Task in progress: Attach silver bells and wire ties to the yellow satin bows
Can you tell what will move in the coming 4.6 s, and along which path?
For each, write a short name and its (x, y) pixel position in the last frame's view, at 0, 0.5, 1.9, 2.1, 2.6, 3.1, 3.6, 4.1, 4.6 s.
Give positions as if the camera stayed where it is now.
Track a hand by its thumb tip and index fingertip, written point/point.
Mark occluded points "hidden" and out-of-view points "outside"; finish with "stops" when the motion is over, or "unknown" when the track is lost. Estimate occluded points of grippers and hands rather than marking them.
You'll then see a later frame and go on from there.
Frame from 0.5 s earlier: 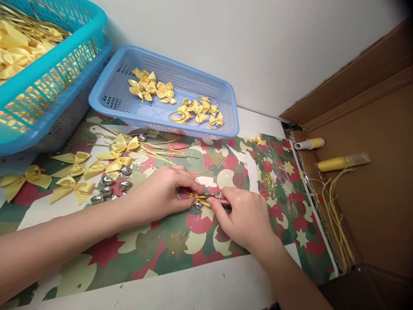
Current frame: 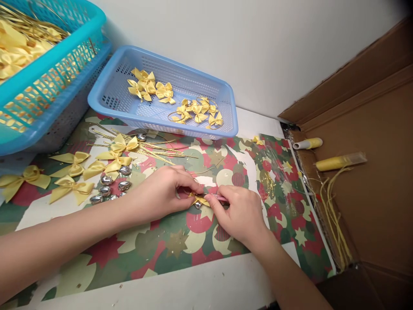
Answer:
yellow satin bow with silver bell and gold loop: (199, 201) (200, 198) (204, 193) (203, 195) (205, 202) (205, 196) (203, 199) (203, 207) (208, 207)
pink thread snips: (218, 198) (233, 182) (234, 170) stops
left hand: (194, 196)/(204, 197) (192, 170)/(200, 171) (194, 194)/(187, 203) (193, 202)/(191, 211) (191, 201)/(195, 211) (194, 209)/(198, 208) (192, 202)/(191, 215) (194, 207)/(188, 216) (195, 212)/(203, 217)
right hand: (208, 194)/(225, 209) (217, 191)/(225, 190) (205, 203)/(211, 206) (209, 197)/(210, 206) (215, 202)/(216, 217) (213, 200)/(215, 218) (212, 204)/(219, 220) (212, 211)/(214, 215) (220, 209)/(215, 212)

